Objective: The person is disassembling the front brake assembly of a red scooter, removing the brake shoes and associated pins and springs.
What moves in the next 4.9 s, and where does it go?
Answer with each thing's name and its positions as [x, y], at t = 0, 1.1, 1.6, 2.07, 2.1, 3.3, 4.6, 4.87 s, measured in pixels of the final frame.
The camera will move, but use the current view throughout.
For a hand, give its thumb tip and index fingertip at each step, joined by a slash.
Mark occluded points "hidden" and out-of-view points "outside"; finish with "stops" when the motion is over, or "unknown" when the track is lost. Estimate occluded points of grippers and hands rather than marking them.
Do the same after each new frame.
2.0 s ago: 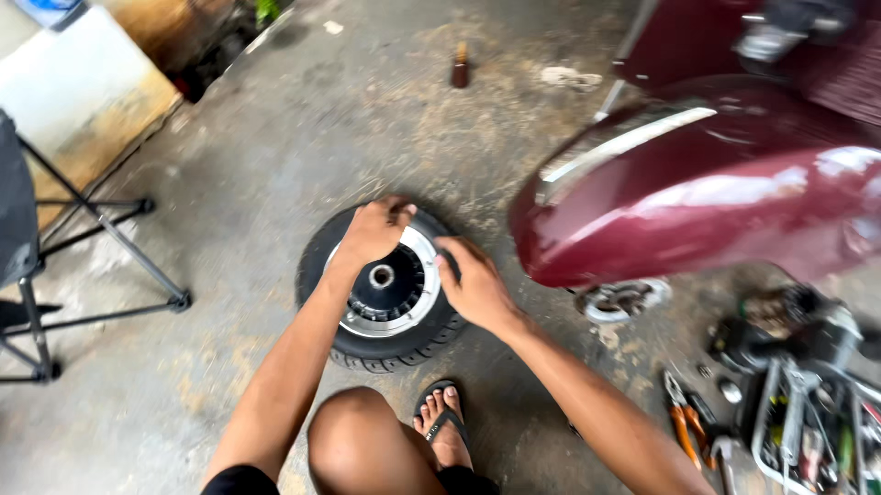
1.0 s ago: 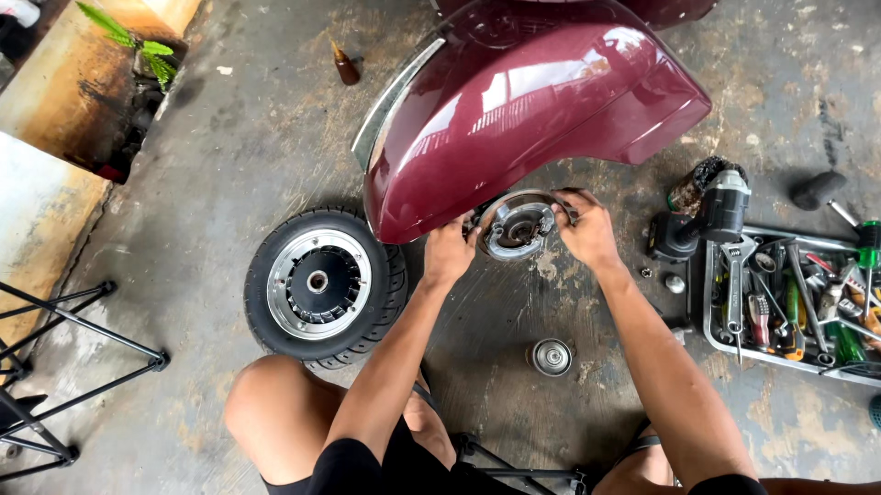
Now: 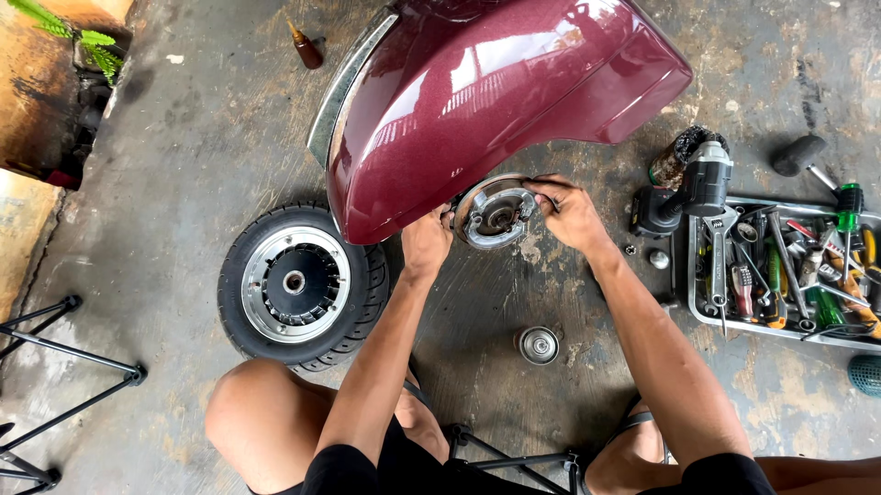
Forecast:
left hand: [451, 214]/[451, 207] [470, 242]/[457, 237] [470, 243]/[458, 238] [470, 242]/[458, 237] [470, 242]/[458, 237] [469, 242]/[460, 237] [469, 241]/[458, 237] [471, 245]/[463, 247]
right hand: [539, 199]/[524, 188] [527, 225]/[529, 220] [495, 231]/[512, 233] [506, 232]/[507, 241] [506, 231]/[506, 239] [506, 231]/[508, 237] [504, 234]/[509, 236] [549, 256]/[545, 248]

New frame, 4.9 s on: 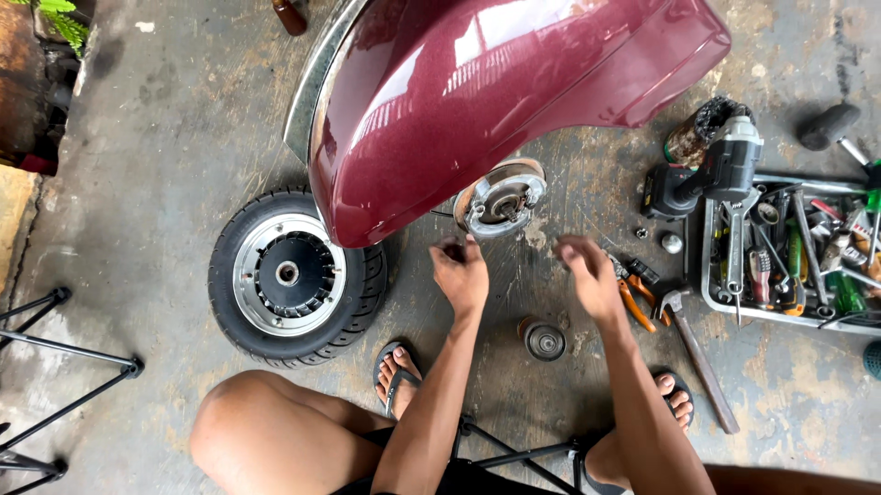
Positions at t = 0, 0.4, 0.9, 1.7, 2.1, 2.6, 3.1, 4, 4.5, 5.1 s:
maroon scooter front fender: [493, 80] [493, 80] [493, 80] [493, 80] [493, 80] [474, 71] [505, 134] [555, 133] [503, 142] [442, 94]
round drum brake assembly: [501, 199] [501, 201] [498, 199] [493, 206] [486, 212] [455, 239] [432, 249] [389, 268] [395, 279] [402, 294]
aerosol spray can: [541, 338] [541, 338] [550, 326] [553, 306] stops
left hand: [475, 235]/[466, 237] [521, 219]/[516, 226] [517, 218]/[525, 226] [501, 224]/[511, 233] [278, 177]/[314, 165] [266, 159]/[297, 175] [279, 242]/[301, 171] [338, 263]/[367, 175] [326, 219]/[339, 194] [243, 162]/[286, 155]
right hand: [561, 250]/[555, 239] [528, 369]/[554, 293] [530, 340]/[568, 299] [549, 331]/[574, 286] [630, 217]/[596, 220] [460, 178]/[477, 168] [574, 189]/[643, 127] [647, 173]/[705, 111] [509, 220]/[586, 144] [321, 199]/[349, 117]

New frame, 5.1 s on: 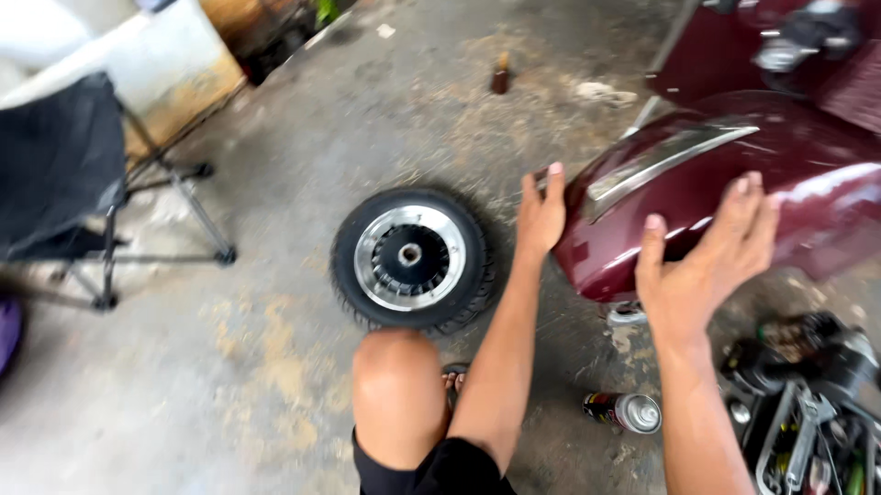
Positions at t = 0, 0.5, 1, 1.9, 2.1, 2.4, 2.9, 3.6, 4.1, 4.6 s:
maroon scooter front fender: [723, 199] [746, 168] [786, 85] [761, 106] hidden hidden hidden hidden hidden hidden
left hand: [553, 168]/[550, 177] [608, 114]/[599, 128] [595, 81]/[587, 93] [567, 52]/[563, 66] [583, 35]/[583, 50] outside outside outside outside outside
right hand: [655, 220]/[737, 185] [635, 139]/[660, 114] [685, 61]/[695, 47] [633, 42]/[634, 47] [648, 19]/[644, 31] outside outside outside outside outside

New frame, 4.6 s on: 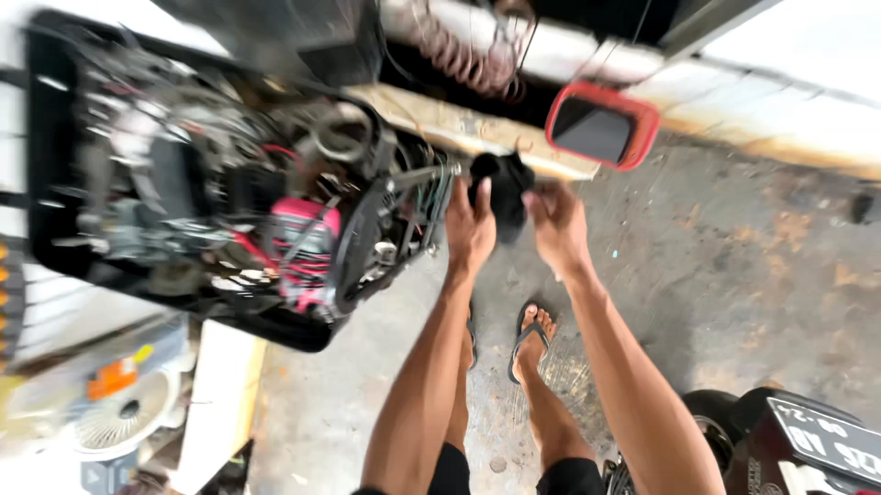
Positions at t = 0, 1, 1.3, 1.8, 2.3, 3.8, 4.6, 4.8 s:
black cloth rag: [502, 193] [506, 261] [471, 281] [476, 283] [481, 289] [398, 304] [364, 302] [364, 295]
left hand: [483, 181]/[473, 181] [498, 195]/[473, 201] [454, 232]/[465, 236] [477, 235]/[474, 247] [487, 257]/[476, 257] [358, 262]/[362, 254] [320, 267]/[322, 270] [318, 254]/[319, 263]
right hand: [532, 197]/[531, 194] [552, 208]/[546, 207] [494, 226]/[487, 234] [486, 240]/[488, 247] [494, 267]/[492, 265] [389, 129]/[386, 137] outside outside

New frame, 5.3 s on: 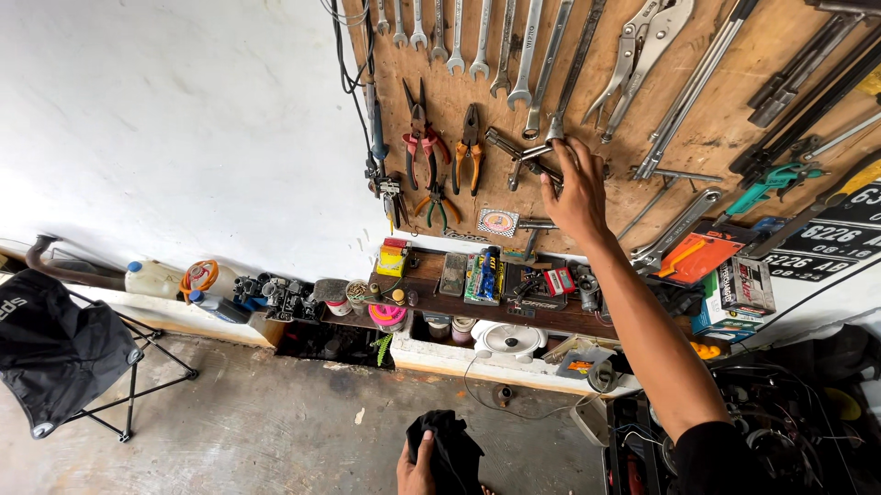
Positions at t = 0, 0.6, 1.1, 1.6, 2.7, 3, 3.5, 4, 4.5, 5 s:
black cloth rag: [446, 451] [443, 454] [406, 458] [360, 447] [355, 450] [350, 449] [349, 455] [319, 415] [332, 407] outside
red-handled cutting pliers: [421, 143] [421, 143] [421, 143] [421, 143] [423, 145] [426, 145] [419, 141] [390, 145] [336, 346] outside
left hand: [428, 430]/[427, 426] [422, 431]/[424, 425] [386, 429]/[391, 427] [341, 415]/[353, 411] [338, 441]/[343, 436] [332, 439]/[337, 437] [331, 442]/[335, 439] [292, 389]/[313, 379] [333, 378]/[319, 374] outside
right hand: [545, 175]/[556, 140] [542, 176]/[555, 141] [546, 177]/[559, 145] [541, 174]/[555, 143] [421, 172]/[439, 169] [432, 175]/[441, 171] [422, 171]/[428, 170] [393, 159]/[385, 144] [354, 371]/[358, 368] outside

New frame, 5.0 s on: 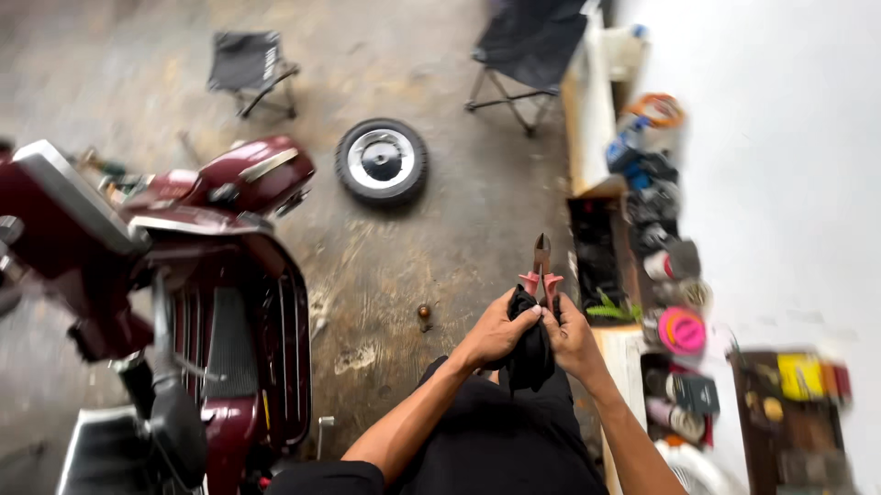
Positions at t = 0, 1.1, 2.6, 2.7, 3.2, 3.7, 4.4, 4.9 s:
black cloth rag: [529, 346] [361, 59] [169, 106] [165, 111] [203, 164] [218, 177] [206, 169] [234, 184]
red-handled cutting pliers: [541, 281] [333, 64] [177, 156] [176, 160] [198, 192] [215, 200] [199, 189] [95, 279]
left hand: [542, 306]/[536, 310] [332, 42]/[342, 62] [161, 120]/[170, 117] [159, 127]/[168, 122] [197, 168]/[199, 179] [216, 188]/[216, 186] [199, 174]/[209, 187] [224, 193]/[232, 203]
right hand: [538, 306]/[536, 311] [358, 59]/[351, 65] [183, 132]/[176, 143] [178, 144]/[182, 166] [200, 181]/[205, 196] [213, 195]/[223, 204] [196, 187]/[200, 197] [89, 281]/[92, 284]

